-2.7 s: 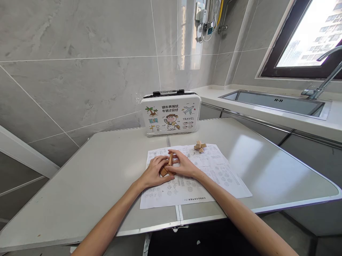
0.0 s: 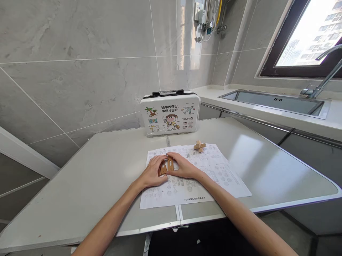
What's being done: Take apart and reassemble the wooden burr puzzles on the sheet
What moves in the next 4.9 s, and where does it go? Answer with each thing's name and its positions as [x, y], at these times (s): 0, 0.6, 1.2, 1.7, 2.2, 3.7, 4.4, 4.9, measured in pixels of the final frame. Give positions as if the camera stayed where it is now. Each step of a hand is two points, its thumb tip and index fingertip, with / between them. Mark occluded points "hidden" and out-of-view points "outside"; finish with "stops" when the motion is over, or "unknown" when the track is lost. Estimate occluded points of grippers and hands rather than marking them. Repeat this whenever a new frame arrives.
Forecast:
light wooden block burr puzzle: [199, 147] [199, 147] [199, 147] [199, 147] [199, 147] [199, 147] [198, 147] [178, 150]
flat slotted wooden puzzle piece: [170, 164] [168, 163] [168, 163] [164, 160] [164, 161] [164, 160] [164, 162] [162, 163]
left hand: [165, 176]/[170, 159] [170, 173]/[169, 158] [171, 171]/[168, 157] [167, 166]/[163, 155] [167, 166]/[163, 155] [166, 166]/[164, 156] [166, 166]/[169, 160] [167, 165]/[167, 159]
right hand: [168, 174]/[165, 155] [167, 169]/[165, 154] [172, 159]/[170, 154] [176, 155]/[174, 153] [178, 153]/[179, 147] [186, 149]/[193, 142] [188, 148]/[195, 143] [177, 155]/[179, 149]

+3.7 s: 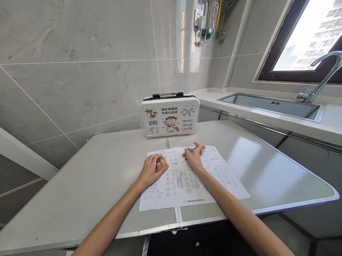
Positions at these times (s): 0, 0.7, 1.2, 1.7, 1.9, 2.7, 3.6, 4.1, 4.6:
light wooden block burr puzzle: [199, 149] [198, 149] [178, 152] [169, 161] [167, 160] [166, 166] [164, 164] [166, 165] [165, 161]
left hand: [166, 167]/[164, 157] [166, 167]/[169, 162] [166, 166]/[166, 161] [169, 167]/[169, 157] [168, 166]/[167, 157] [171, 177]/[170, 160] [169, 168]/[166, 158] [165, 163]/[166, 158] [158, 156]/[158, 156]
right hand: [186, 151]/[193, 144] [187, 150]/[194, 145] [176, 157]/[179, 151] [175, 169]/[176, 163] [172, 165]/[171, 161] [169, 173]/[170, 178] [167, 170]/[169, 164] [165, 176]/[161, 164] [166, 169]/[166, 158]

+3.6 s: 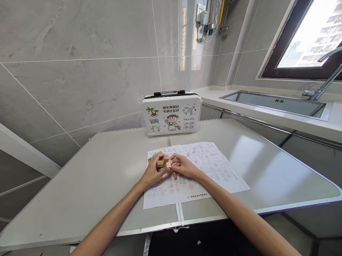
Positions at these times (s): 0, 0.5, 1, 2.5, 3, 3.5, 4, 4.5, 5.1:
left hand: [170, 167]/[167, 156] [167, 161]/[167, 157] [159, 154]/[160, 155] [164, 158]/[167, 158] [161, 154]/[162, 156] [163, 157]/[162, 163] [166, 161]/[164, 157] [168, 163]/[166, 156] [170, 166]/[167, 155]
right hand: [168, 169]/[170, 163] [166, 174]/[163, 163] [167, 168]/[168, 157] [168, 164]/[170, 164] [171, 158]/[172, 160] [173, 154]/[178, 158] [174, 154]/[178, 159] [177, 156]/[180, 160] [173, 157]/[178, 162]

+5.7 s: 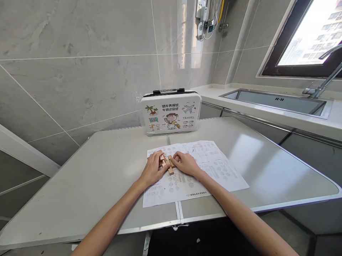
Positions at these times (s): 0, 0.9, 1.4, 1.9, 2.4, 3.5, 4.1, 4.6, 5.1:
flat slotted wooden puzzle piece: hidden hidden hidden hidden hidden [153, 167] [155, 159] stops
left hand: [169, 165]/[166, 155] [169, 164]/[166, 155] [169, 163]/[166, 156] [169, 164]/[167, 157] [169, 163]/[169, 158] [152, 152]/[152, 151] [161, 158]/[158, 153] [165, 162]/[160, 153] [164, 161]/[159, 149]
right hand: [172, 159]/[174, 161] [171, 161]/[172, 162] [171, 160]/[172, 163] [171, 160]/[172, 163] [172, 160]/[173, 164] [178, 151]/[178, 155] stops

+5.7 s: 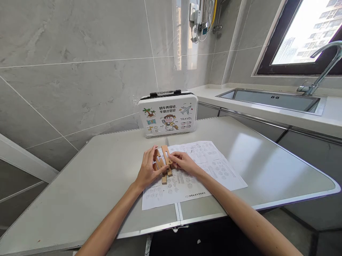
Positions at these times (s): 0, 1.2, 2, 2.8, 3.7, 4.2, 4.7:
flat slotted wooden puzzle piece: [166, 155] [169, 156] [174, 152] [175, 149] [165, 152] stops
flat slotted wooden puzzle piece: [160, 164] [162, 163] [149, 161] [157, 157] [162, 158] stops
flat slotted wooden puzzle piece: hidden [173, 169] [176, 162] [178, 159] [180, 167] [183, 171] [184, 171]
left hand: [167, 166]/[157, 145] [168, 167]/[162, 150] [150, 151]/[148, 160] [161, 155]/[164, 156] [165, 159]/[168, 163] [167, 160]/[170, 164] [166, 161]/[169, 165]
right hand: [168, 155]/[169, 161] [171, 159]/[170, 164] [175, 153]/[176, 153] [175, 149]/[179, 152] [169, 156]/[168, 153] stops

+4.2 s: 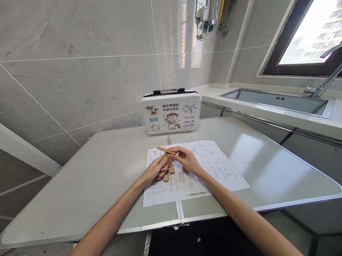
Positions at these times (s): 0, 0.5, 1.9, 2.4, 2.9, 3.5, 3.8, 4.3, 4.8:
flat slotted wooden puzzle piece: [166, 151] [166, 151] [166, 149] [164, 154] [162, 155] [160, 152] [158, 150] [158, 150] [154, 148]
flat slotted wooden puzzle piece: [166, 157] [166, 157] [165, 154] [164, 151] [163, 149] [160, 146] [159, 145] [158, 144] [154, 144]
flat slotted wooden puzzle piece: [185, 169] [186, 169] hidden hidden hidden [184, 161] [177, 155] [179, 156] [176, 149]
left hand: [169, 158]/[171, 162] [168, 158]/[171, 163] [167, 157]/[171, 159] [165, 156]/[168, 161] [166, 158]/[169, 160] [164, 155]/[166, 158] [163, 153]/[165, 157] [162, 152]/[164, 156] [159, 150]/[160, 154]
right hand: [171, 155]/[170, 152] [171, 156]/[169, 152] [172, 153]/[172, 151] [168, 159]/[169, 157] [169, 161]/[169, 159] [178, 147]/[178, 146] [175, 149]/[173, 153] [180, 142]/[182, 152] [177, 147]/[176, 150]

